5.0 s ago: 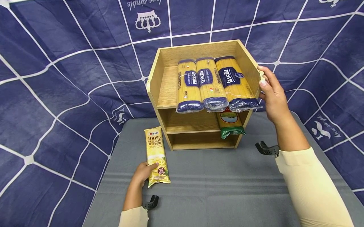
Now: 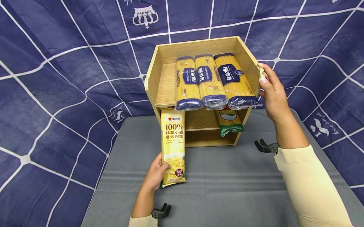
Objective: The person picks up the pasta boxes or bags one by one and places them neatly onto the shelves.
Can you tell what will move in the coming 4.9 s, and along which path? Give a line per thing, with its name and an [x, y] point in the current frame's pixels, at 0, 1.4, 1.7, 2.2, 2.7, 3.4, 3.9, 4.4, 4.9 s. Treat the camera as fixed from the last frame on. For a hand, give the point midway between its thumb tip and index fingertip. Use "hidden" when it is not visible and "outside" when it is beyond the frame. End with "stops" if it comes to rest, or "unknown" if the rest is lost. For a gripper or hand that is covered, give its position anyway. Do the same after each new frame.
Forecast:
yellow pasta bag with Chinese lettering: [173, 147] [177, 140] [176, 135] [176, 128] [176, 128] [176, 127] [176, 123] stops
left hand: [168, 161] [169, 148] [169, 143] [167, 138] [165, 141] [166, 146] [166, 140] [170, 146] [176, 148]

